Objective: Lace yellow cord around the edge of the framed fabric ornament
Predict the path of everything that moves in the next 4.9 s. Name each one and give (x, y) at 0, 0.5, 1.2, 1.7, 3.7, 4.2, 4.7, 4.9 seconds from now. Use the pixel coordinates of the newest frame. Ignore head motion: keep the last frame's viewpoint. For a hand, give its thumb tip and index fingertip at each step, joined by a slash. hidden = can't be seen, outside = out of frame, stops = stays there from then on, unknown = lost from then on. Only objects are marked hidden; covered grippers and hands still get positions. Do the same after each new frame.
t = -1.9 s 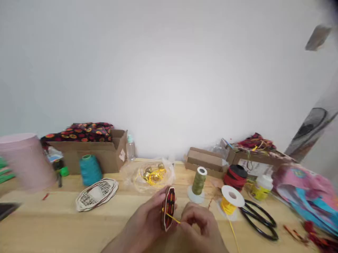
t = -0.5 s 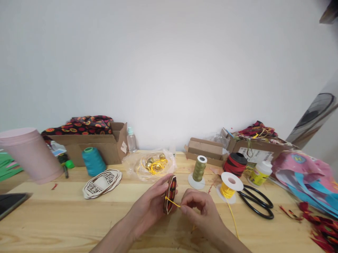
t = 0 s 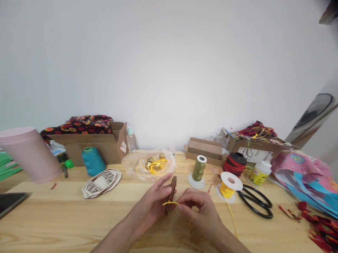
wood-framed patterned fabric ornament: (171, 195) (173, 193) (172, 191) (171, 189) (206, 195) (180, 199) (175, 195) (179, 188)
yellow cord: (171, 203) (178, 209) (184, 208) (183, 207) (160, 234) (160, 235) (160, 235) (165, 218)
left hand: (171, 187)/(173, 174) (176, 190)/(170, 170) (177, 191)/(168, 169) (177, 189)/(166, 167) (131, 233)/outside unknown
right hand: (178, 205)/(176, 209) (175, 214)/(173, 205) (181, 204)/(180, 210) (180, 205)/(175, 207) (206, 183)/(202, 170) (175, 191)/(172, 179) (180, 202)/(181, 204) (189, 227)/(190, 224)

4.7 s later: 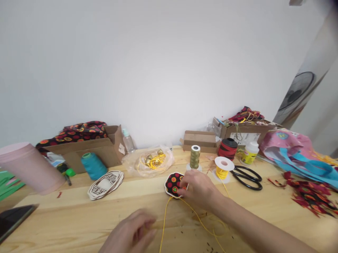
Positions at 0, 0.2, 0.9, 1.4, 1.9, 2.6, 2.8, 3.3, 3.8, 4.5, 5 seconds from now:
wood-framed patterned fabric ornament: (175, 185) (179, 178) stops
yellow cord: (164, 219) (168, 205) (184, 188) (186, 195) (182, 213) (179, 207) (179, 206) (177, 223) (175, 209) (177, 219) (194, 207)
right hand: (180, 190)/(181, 191) (189, 209)/(190, 207) (194, 189)/(193, 193) (198, 206)/(196, 202) (199, 225)/(190, 218) (192, 241)/(186, 247) (186, 242)/(185, 248) (190, 234)/(189, 231) (185, 205)/(186, 208) (193, 218)/(194, 221) (203, 215)/(209, 224)

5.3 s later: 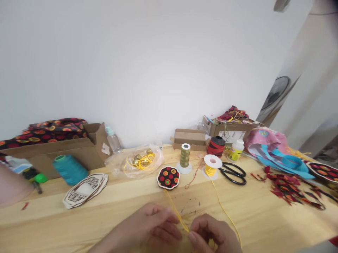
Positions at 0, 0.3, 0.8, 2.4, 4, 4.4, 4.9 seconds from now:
yellow cord: (176, 212) (172, 231) (176, 228) (170, 221) (151, 197) (157, 218) (171, 213)
left hand: (173, 206)/(178, 225) (174, 208)/(182, 211) (174, 211)/(179, 208) unknown
right hand: (189, 229)/(193, 238) outside outside (186, 226)/(172, 217) (203, 175)/(204, 182) (193, 212)/(188, 218) unknown

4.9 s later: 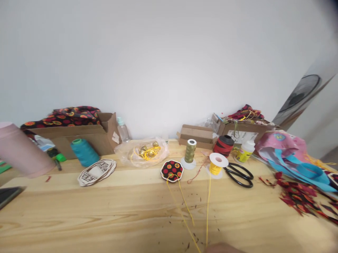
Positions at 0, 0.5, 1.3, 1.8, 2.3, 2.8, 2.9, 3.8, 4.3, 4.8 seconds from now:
yellow cord: (172, 204) (188, 202) (177, 196) (179, 188) (170, 210) (171, 209) (171, 209) (166, 215) (173, 203) (183, 194)

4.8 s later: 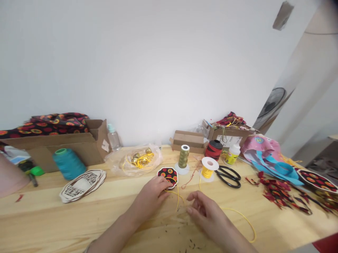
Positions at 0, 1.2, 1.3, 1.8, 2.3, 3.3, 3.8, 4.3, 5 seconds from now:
wood-framed patterned fabric ornament: (167, 178) (169, 178) (168, 178) (167, 178) (168, 180) (156, 182) (153, 184) stops
yellow cord: (178, 200) (176, 195) (175, 194) (173, 193) (173, 191) (173, 185) (174, 189) (183, 173) (169, 141)
left hand: (167, 191)/(174, 188) (168, 189)/(172, 193) (168, 189)/(172, 192) (165, 187)/(169, 191) (167, 192)/(171, 195) (154, 193)/(154, 199) (173, 196)/(179, 198) (146, 174)/(140, 189) (137, 168)/(131, 182)
right hand: (187, 204)/(187, 199) (178, 201)/(177, 192) (176, 197)/(176, 194) (174, 197)/(172, 196) (174, 195)/(176, 196) (190, 177)/(184, 178) (181, 185)/(177, 185) (223, 168)/(218, 169) (198, 117)/(193, 114)

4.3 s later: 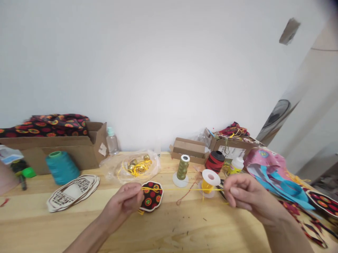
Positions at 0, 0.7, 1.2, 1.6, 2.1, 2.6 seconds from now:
yellow cord: (182, 189) (169, 153) (176, 153) (179, 165) (183, 168) (193, 152)
left hand: (142, 187)/(134, 204) (132, 179)/(125, 196) (135, 181)/(125, 198) (135, 180)/(129, 196) (133, 177)/(130, 187) (130, 177)/(127, 185)
right hand: (227, 189)/(221, 189) (201, 128)/(196, 124) (217, 126)/(209, 123) (238, 143)/(231, 146) (214, 125)/(203, 128) (258, 127)/(258, 140)

